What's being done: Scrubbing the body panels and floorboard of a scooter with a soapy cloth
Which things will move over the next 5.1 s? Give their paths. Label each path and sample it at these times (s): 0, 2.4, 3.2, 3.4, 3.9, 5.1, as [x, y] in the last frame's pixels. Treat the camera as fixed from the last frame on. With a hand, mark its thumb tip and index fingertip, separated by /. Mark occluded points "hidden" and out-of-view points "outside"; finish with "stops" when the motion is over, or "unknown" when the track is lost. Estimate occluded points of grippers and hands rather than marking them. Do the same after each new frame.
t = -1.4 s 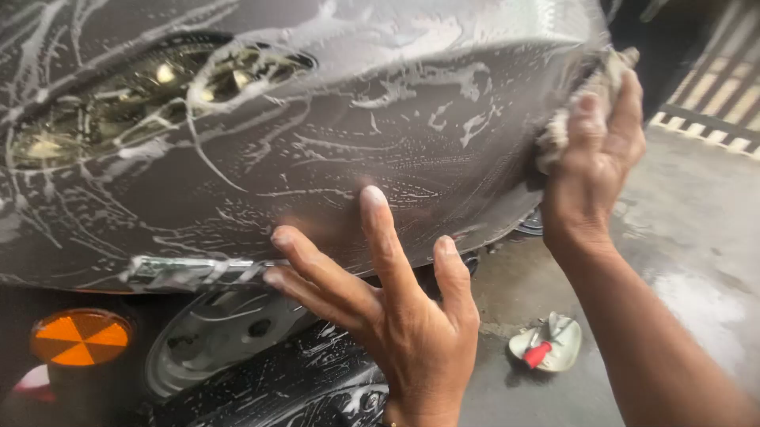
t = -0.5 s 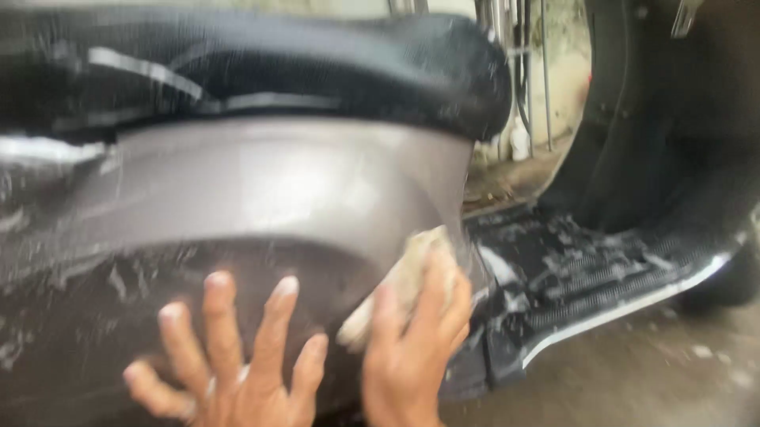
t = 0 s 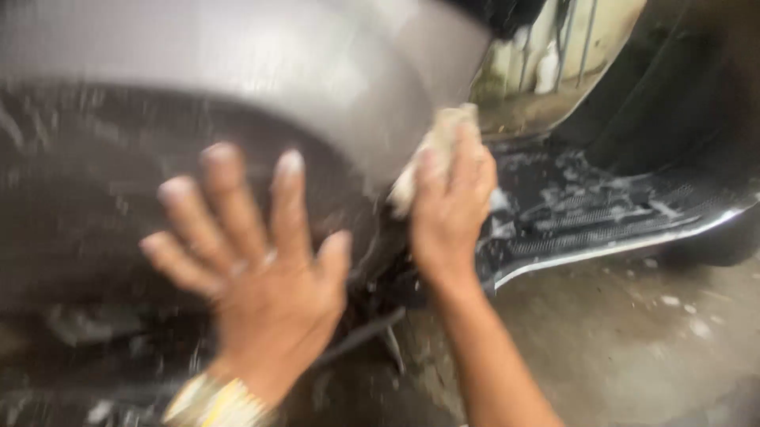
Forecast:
beige soapy cloth: [435, 154] [488, 125] [513, 207] [480, 252] [477, 259] [478, 156]
right hand: [434, 156]/[467, 122] [494, 116]/[483, 109] [520, 203]/[510, 192] [491, 261]/[475, 245] [488, 264]/[480, 247] [468, 152]/[460, 146]

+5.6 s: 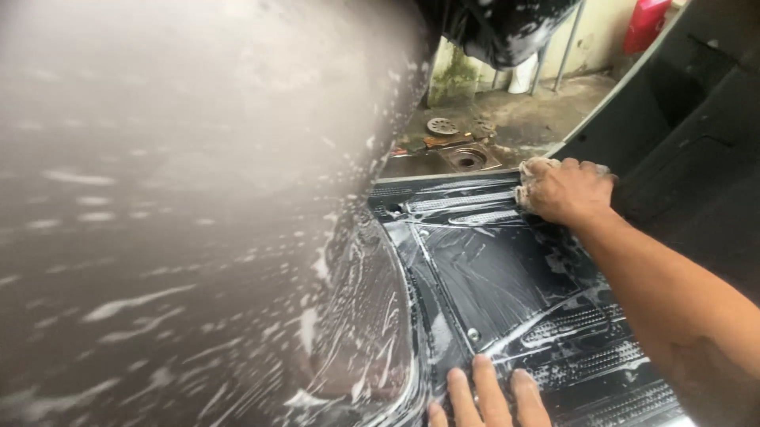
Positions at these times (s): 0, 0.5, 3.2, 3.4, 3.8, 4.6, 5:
beige soapy cloth: [540, 184] [588, 309] outside outside [635, 388] [644, 369] [634, 380]
left hand: [517, 386]/[516, 378] outside/[515, 375] unknown
right hand: [517, 195]/[529, 178] [600, 334]/[569, 283] outside [759, 313]/outside outside/[584, 349] outside/[624, 332] outside/[595, 340]

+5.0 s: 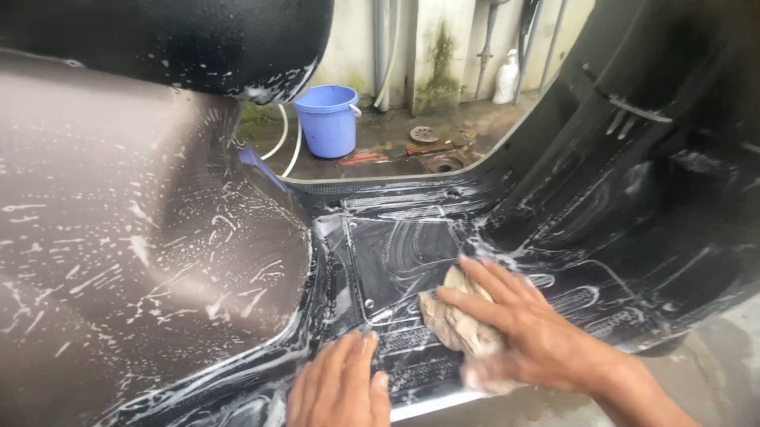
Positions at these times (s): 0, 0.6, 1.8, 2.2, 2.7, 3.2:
beige soapy cloth: [461, 320] [372, 337] [255, 419] [324, 323] [396, 193] [362, 263]
left hand: [380, 369]/[371, 334] [284, 364]/[297, 322] outside/[166, 407] [310, 366]/[319, 350] [367, 331]/[364, 327] [380, 341]/[371, 324]
right hand: [464, 379]/[439, 291] [350, 362]/[345, 287] [229, 416]/[267, 394] [319, 343]/[317, 297] [372, 192]/[391, 189] [360, 263]/[352, 245]

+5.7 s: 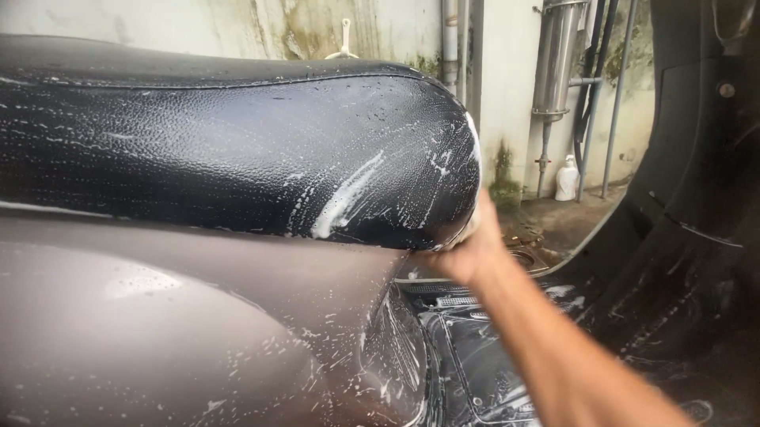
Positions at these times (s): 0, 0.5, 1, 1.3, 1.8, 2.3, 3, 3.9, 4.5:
beige soapy cloth: [465, 228] [254, 317] [405, 317] [443, 389] [620, 404] [641, 416] [566, 410] outside outside
right hand: [476, 162]/[449, 162] [208, 352]/[312, 234] [407, 300]/[405, 281] [445, 415]/[438, 368] [607, 406]/[628, 388] [614, 421]/[639, 382] [552, 426]/[556, 382] outside/[462, 400] outside/[489, 405]

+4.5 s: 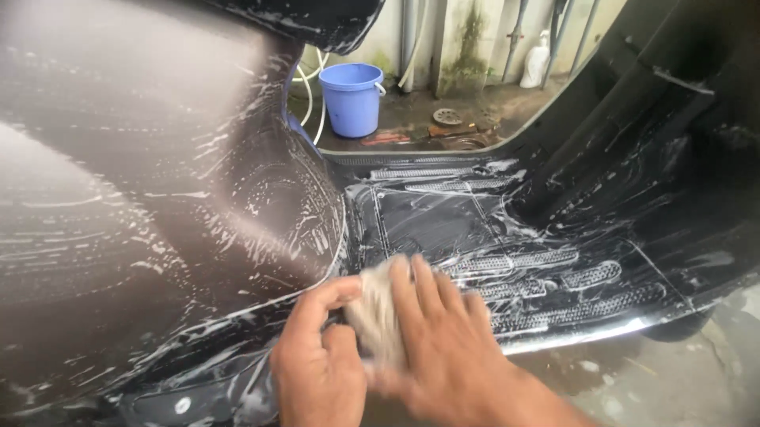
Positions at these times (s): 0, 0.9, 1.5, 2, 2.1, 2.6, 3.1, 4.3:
beige soapy cloth: [380, 311] [419, 231] [468, 170] [485, 216] [494, 198] [520, 182] [587, 212] [622, 243]
left hand: [333, 337]/[357, 286] [385, 295]/[397, 279] [382, 267]/[394, 266] [379, 293]/[397, 266] [379, 300]/[392, 272] [388, 287]/[395, 280] [392, 303]/[404, 283] [398, 302]/[415, 286]
right hand: [351, 366]/[400, 261] [409, 246]/[408, 209] [455, 169]/[478, 169] [469, 230]/[480, 209] [479, 216]/[499, 196] [495, 206]/[510, 202] [589, 243]/[568, 202] [590, 254]/[625, 219]

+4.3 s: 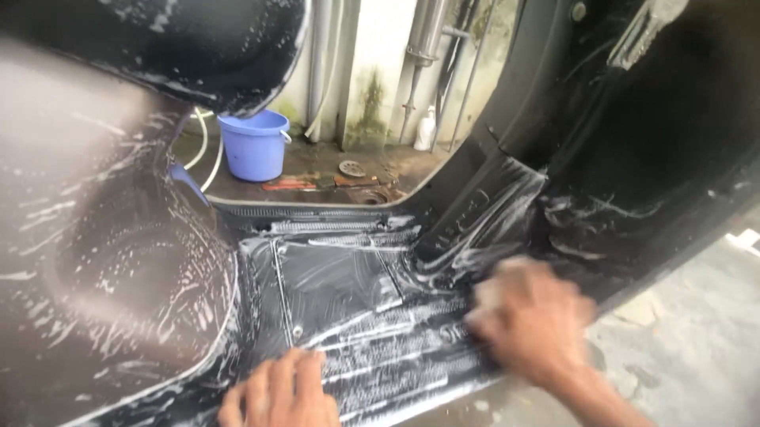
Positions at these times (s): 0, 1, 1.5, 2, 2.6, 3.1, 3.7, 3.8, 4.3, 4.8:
beige soapy cloth: [499, 297] [393, 330] [387, 348] [378, 370] [393, 338] [481, 306] [260, 362] outside outside [274, 355]
left hand: [297, 378]/[316, 357] outside/[310, 363] outside/[319, 364] outside/[316, 363] [301, 418]/[310, 373] [306, 422]/[309, 380] outside outside outside outside
right hand: [476, 308]/[500, 275] [380, 338]/[399, 294] [360, 369]/[382, 310] [358, 418]/[393, 324] [361, 329]/[389, 353] [451, 299]/[491, 277] [249, 387]/[249, 355] outside outside [277, 360]/[281, 327]

